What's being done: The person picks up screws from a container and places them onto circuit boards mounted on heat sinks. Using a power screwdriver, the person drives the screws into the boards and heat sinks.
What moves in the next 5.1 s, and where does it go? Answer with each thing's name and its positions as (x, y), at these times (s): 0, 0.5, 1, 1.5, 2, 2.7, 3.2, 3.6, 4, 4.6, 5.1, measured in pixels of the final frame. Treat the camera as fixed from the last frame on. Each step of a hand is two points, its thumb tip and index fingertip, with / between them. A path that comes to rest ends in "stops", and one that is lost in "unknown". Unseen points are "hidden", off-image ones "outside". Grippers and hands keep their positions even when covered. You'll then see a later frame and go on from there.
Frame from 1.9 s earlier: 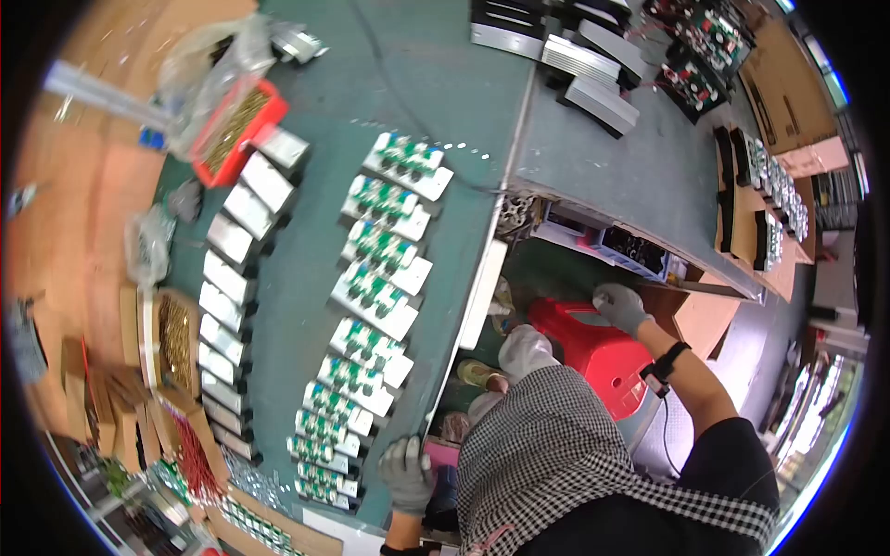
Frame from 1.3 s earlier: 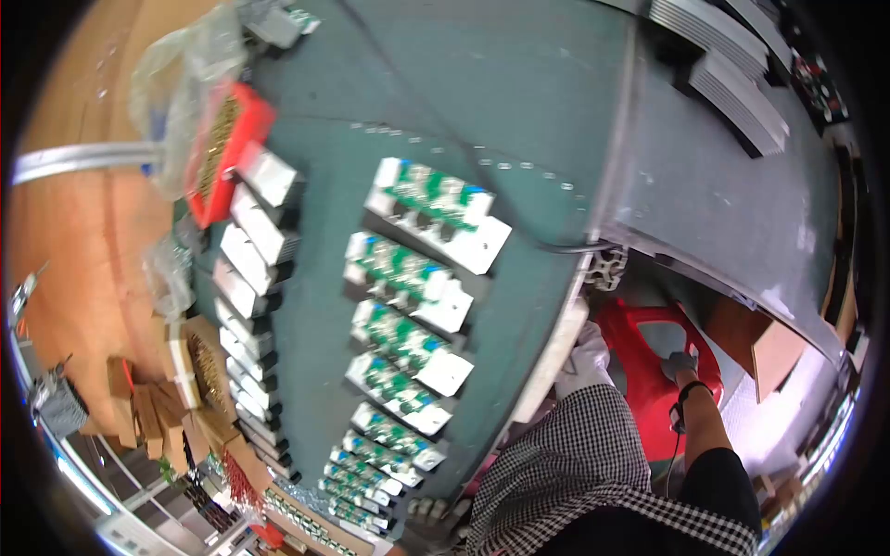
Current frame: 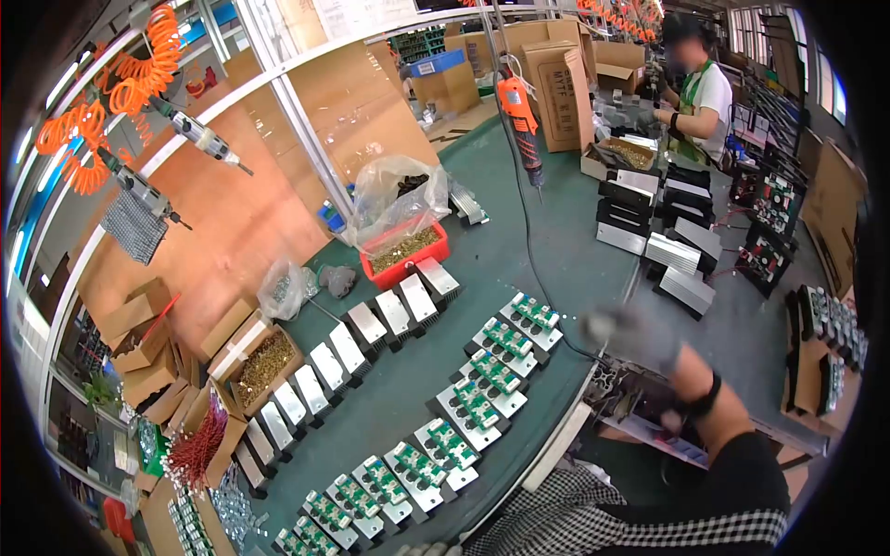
orange and black power screwdriver: (520, 122) (513, 106) (456, 135) (183, 351) (420, 269) (467, 152) (420, 171) (315, 422) (169, 548) (145, 488) outside
left hand: outside/(455, 549) outside outside/(234, 548) (269, 388)/(272, 386) (273, 357)/(276, 358) (402, 248)/(404, 243) (372, 261)/(375, 257) (359, 500)/(354, 490) outside/(365, 555) outside outside
right hand: (590, 333)/(580, 329) (520, 134)/(537, 113) (493, 230)/(435, 142) (297, 353)/(307, 256) (505, 251)/(501, 186) (549, 221)/(539, 173) (514, 224)/(511, 181) (503, 406)/(407, 323) (267, 555)/(226, 488) (105, 512)/(78, 442) outside/(131, 508)

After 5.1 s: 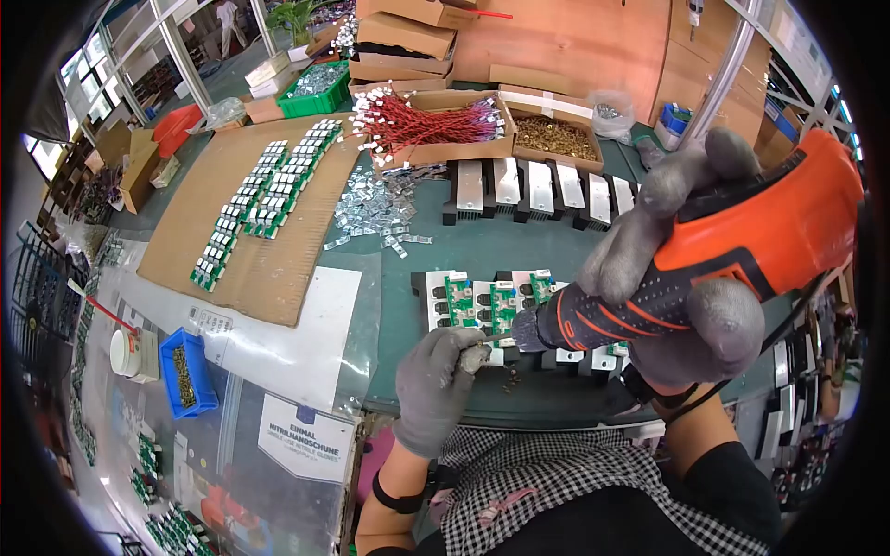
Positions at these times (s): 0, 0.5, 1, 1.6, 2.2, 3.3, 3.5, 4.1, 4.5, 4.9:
orange and black power screwdriver: (709, 250) (702, 219) (652, 179) (824, 338) hidden (848, 276) (829, 248) (664, 165) (631, 150) (621, 145)
left hand: (484, 348)/(472, 338) (492, 335)/(478, 328) (462, 326)/(448, 316) (537, 305)/(534, 301) (659, 371)/(651, 359) (705, 413)/(700, 409) (641, 369)/(634, 362) (480, 335)/(465, 323) (475, 323)/(456, 313) (457, 303)/(434, 293)
right hand: (707, 301)/(697, 112) (694, 260)/(684, 130) (578, 225)/(578, 121) (815, 374)/(805, 319) unknown

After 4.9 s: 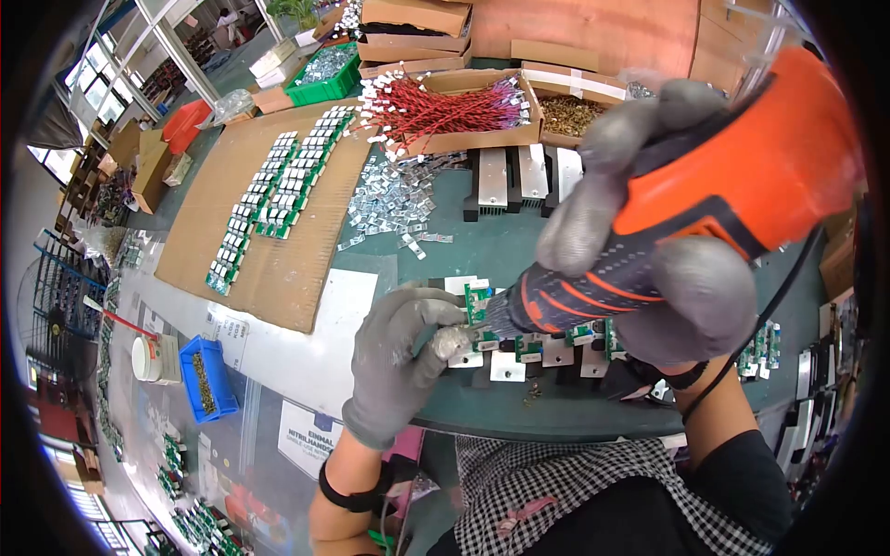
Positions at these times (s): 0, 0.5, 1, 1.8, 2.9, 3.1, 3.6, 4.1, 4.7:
orange and black power screwdriver: (688, 206) (725, 241) (708, 234) (700, 214) (633, 173) (623, 176) (598, 184) (631, 186) (655, 192)
left hand: (470, 335)/(446, 320) (470, 365)/(455, 350) (469, 364)/(456, 347) (467, 361)/(453, 347) (472, 353)/(466, 276) (473, 351)/(471, 274) (473, 354)/(470, 278) (481, 346)/(470, 273) (476, 328)/(477, 311)
right hand: (685, 280)/(668, 58) (752, 388)/(737, 74) (699, 339)/(706, 87) (706, 328)/(693, 95) (532, 224)/(561, 125) (519, 233)/(547, 136) (499, 235)/(521, 157) (521, 229)/(555, 134) (551, 247)/(581, 126)

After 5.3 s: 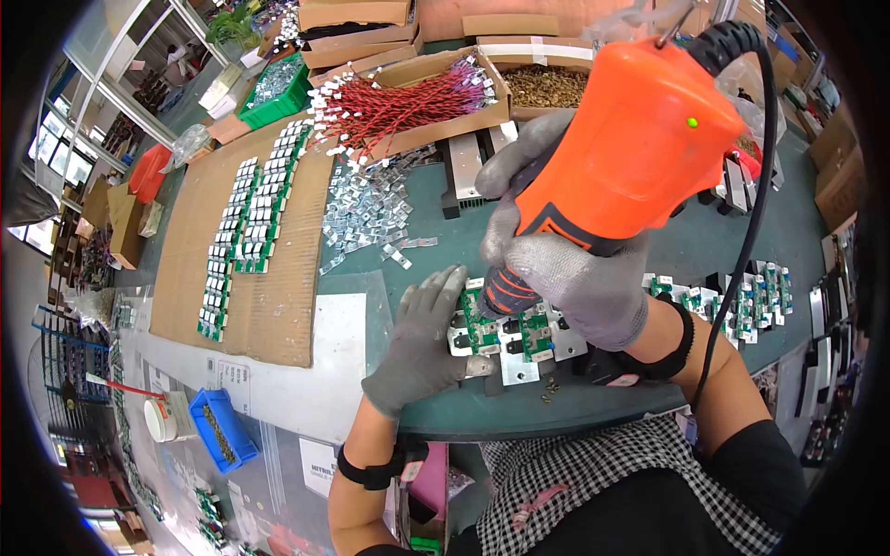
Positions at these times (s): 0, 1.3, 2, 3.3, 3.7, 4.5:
orange and black power screwdriver: (612, 174) (759, 329) (803, 365) (796, 330) (743, 215) (694, 200)
left hand: (495, 368)/(464, 276) (555, 416)/(539, 405) (521, 401)/(523, 371) (523, 391)/(536, 364) (547, 367)/(523, 284) (543, 371)/(525, 273)
right hand: (507, 247)/(525, 131) (647, 396)/(698, 272) (781, 437)/(821, 231) (774, 391)/(793, 198) (659, 264)/(688, 145) (589, 259)/(623, 163)

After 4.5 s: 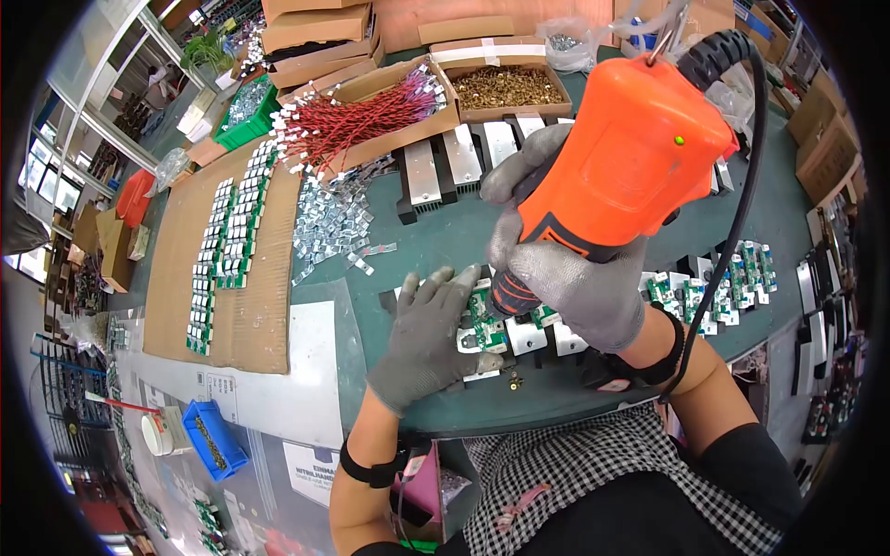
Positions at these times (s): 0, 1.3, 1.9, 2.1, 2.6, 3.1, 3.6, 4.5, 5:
orange and black power screwdriver: (609, 178) (441, 155) (499, 172) (496, 182) (534, 178) (559, 177) (571, 195) stops
left hand: (500, 366)/(474, 271) (493, 352)/(476, 331) (491, 353)/(479, 324) (486, 357)/(468, 306) (506, 363)/(481, 298) (499, 360)/(470, 279) (507, 360)/(471, 267) (503, 366)/(476, 272) (495, 363)/(469, 274)
right hand: (501, 250)/(521, 151) (467, 259)/(479, 164) (485, 265)/(501, 183) (464, 278)/(468, 191) (468, 278)/(472, 192) (468, 255)/(470, 158) (499, 247)/(505, 139) (495, 245)/(511, 144) (477, 266)/(493, 153)

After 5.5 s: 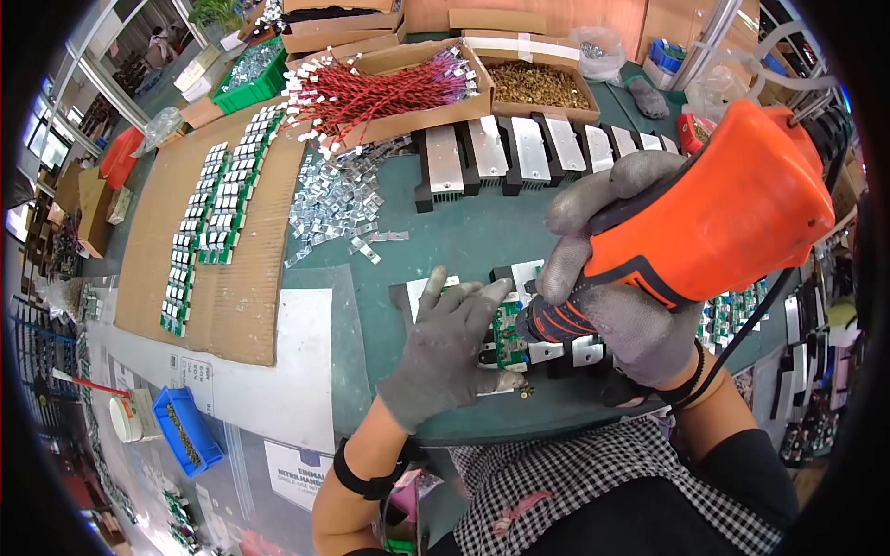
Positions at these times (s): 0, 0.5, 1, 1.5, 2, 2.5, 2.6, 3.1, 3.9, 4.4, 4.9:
orange and black power screwdriver: (681, 225) (675, 221) (680, 220) (694, 218) (680, 218) (742, 253) (725, 253) (692, 247) (800, 333) (794, 326) (832, 336)
left hand: (516, 379)/(502, 282) (520, 380)/(507, 285) (519, 384)/(503, 283) (524, 380)/(505, 278) (520, 372)/(508, 281) (547, 377)/(527, 270) (541, 376)/(520, 274) (527, 379)/(506, 284) (532, 378)/(508, 326) (528, 402)/(515, 399) (566, 382)/(569, 386)
right hand: (560, 268)/(602, 176) (564, 275)/(599, 181) (568, 284)/(603, 179) (566, 264)/(613, 164) (564, 282)/(599, 176) (691, 286)/(702, 138) (665, 287)/(685, 149) (599, 282)/(641, 168) (753, 386)/(773, 231) (735, 366)/(781, 268) (822, 390)/(837, 229)

